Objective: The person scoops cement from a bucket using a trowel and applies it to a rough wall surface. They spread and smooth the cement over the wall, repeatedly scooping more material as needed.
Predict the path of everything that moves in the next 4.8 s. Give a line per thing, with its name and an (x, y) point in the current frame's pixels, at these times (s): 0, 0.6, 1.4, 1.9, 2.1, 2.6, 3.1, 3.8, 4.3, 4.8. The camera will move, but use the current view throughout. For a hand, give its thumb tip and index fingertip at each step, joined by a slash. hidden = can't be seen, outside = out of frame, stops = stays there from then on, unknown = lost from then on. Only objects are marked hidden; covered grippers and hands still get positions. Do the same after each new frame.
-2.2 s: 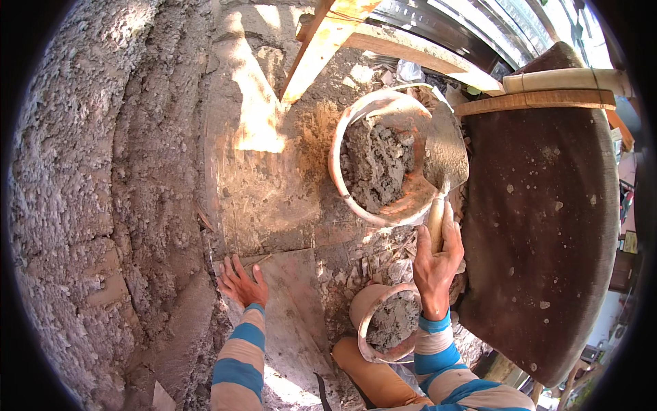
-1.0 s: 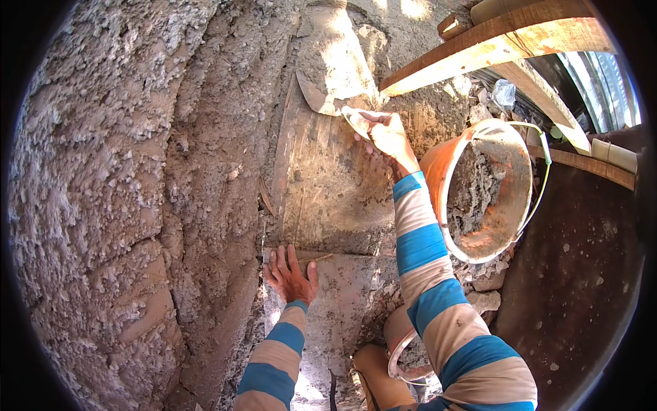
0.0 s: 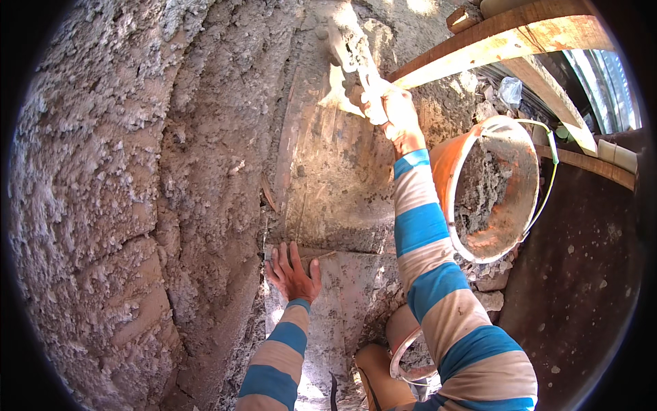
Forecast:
metal trowel with wooden handle: (357, 64) (354, 56) (347, 41) (341, 14) (345, 5) outside (353, 9) (348, 57) (337, 124) (345, 143)
right hand: (373, 83)/(365, 83) (364, 70)/(363, 73) (351, 55)/(352, 62) (340, 22)/(345, 25) (339, 9)/(341, 17) outside/(344, 1) (344, 18)/(345, 27) (341, 81)/(351, 86) (340, 163)/(348, 150) (352, 183)/(361, 168)

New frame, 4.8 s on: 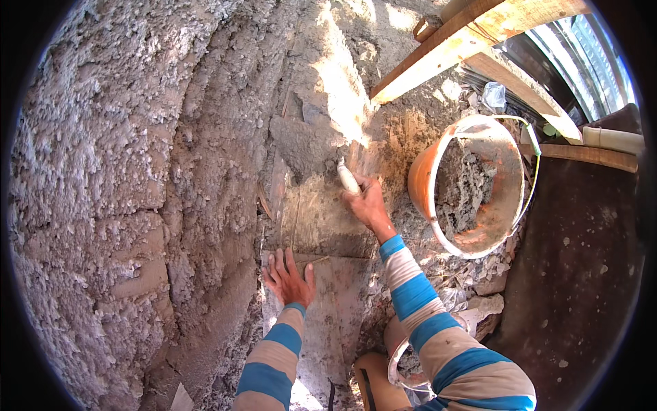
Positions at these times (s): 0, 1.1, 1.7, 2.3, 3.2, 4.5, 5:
metal trowel with wooden handle: (334, 156) (339, 181) (325, 204) (307, 185) (311, 191) (369, 163) (336, 116)
right hand: (341, 192)/(350, 179) (348, 217)/(351, 201) (327, 242)/(335, 223) (303, 212)/(309, 199) (313, 226)/(319, 210) (366, 212)/(378, 197) (374, 145)/(371, 133)

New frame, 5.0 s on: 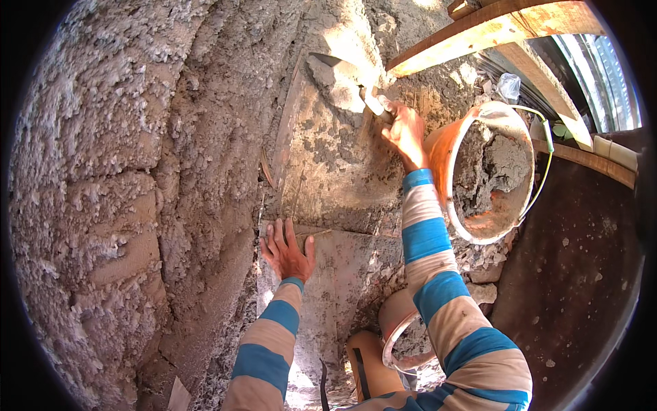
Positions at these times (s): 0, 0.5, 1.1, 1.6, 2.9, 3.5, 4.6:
metal trowel with wooden handle: (352, 82) (377, 148) (335, 133) (328, 165) (360, 225) (528, 186) (328, 215)
right hand: (390, 117)/(387, 104) (379, 208)/(387, 184) (377, 171)/(374, 150) (382, 194)/(370, 174) (395, 269)/(386, 242) (505, 250)/(525, 236) (366, 226)/(359, 203)

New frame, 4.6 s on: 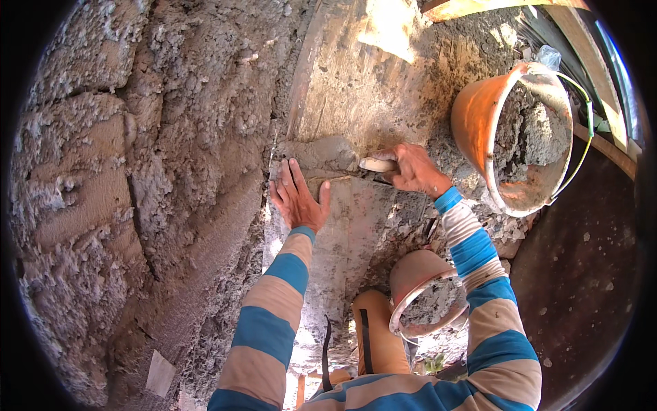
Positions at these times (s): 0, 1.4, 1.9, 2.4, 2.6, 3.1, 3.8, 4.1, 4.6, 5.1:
metal trowel with wooden handle: (347, 160) (428, 120) outside outside outside outside (547, 161) (533, 141) (390, 9) outside
right hand: (388, 176)/(382, 151) (443, 214)/(433, 184) (381, 12)/(381, 16) outside outside outside (541, 251)/(533, 197) (523, 207)/(516, 172) (364, 51)/(386, 48) outside

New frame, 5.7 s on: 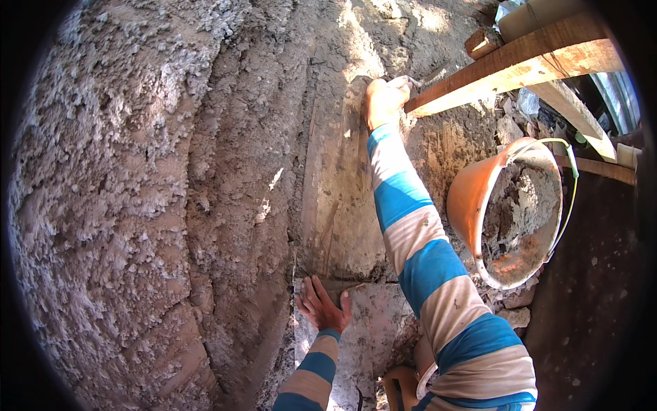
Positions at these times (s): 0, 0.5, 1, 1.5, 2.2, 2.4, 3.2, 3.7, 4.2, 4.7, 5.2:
metal trowel with wooden handle: (421, 82) (401, 81) (405, 88) (430, 59) (416, 54) (405, 60) (424, 33) (431, 22) (391, 39) (395, 40) (398, 41)
right hand: (395, 79)/(390, 78) (350, 102)/(358, 105) (344, 87)/(349, 90) (396, 48)/(411, 59) (387, 68)/(392, 74) (366, 74)/(377, 76) (386, 49)/(399, 54) (395, 30)/(411, 32) (359, 58)/(370, 58) (374, 61)/(386, 62) (379, 48)/(385, 52)

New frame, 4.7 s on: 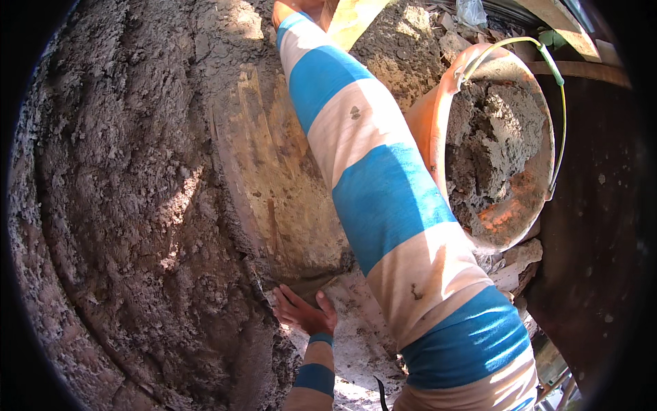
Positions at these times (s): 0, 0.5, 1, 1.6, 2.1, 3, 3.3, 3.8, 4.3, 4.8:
metal trowel with wooden handle: outside outside outside outside (257, 20) (230, 22) (228, 5) (217, 12) (308, 175) (555, 182)
right hand: (266, 21)/(282, 17) (265, 6)/(276, 7) outside (270, 9)/(289, 1) (259, 64)/(274, 50) (224, 38)/(229, 45) (215, 30)/(221, 30) (213, 32)/(217, 35) (377, 280)/(344, 215) (553, 251)/(558, 205)

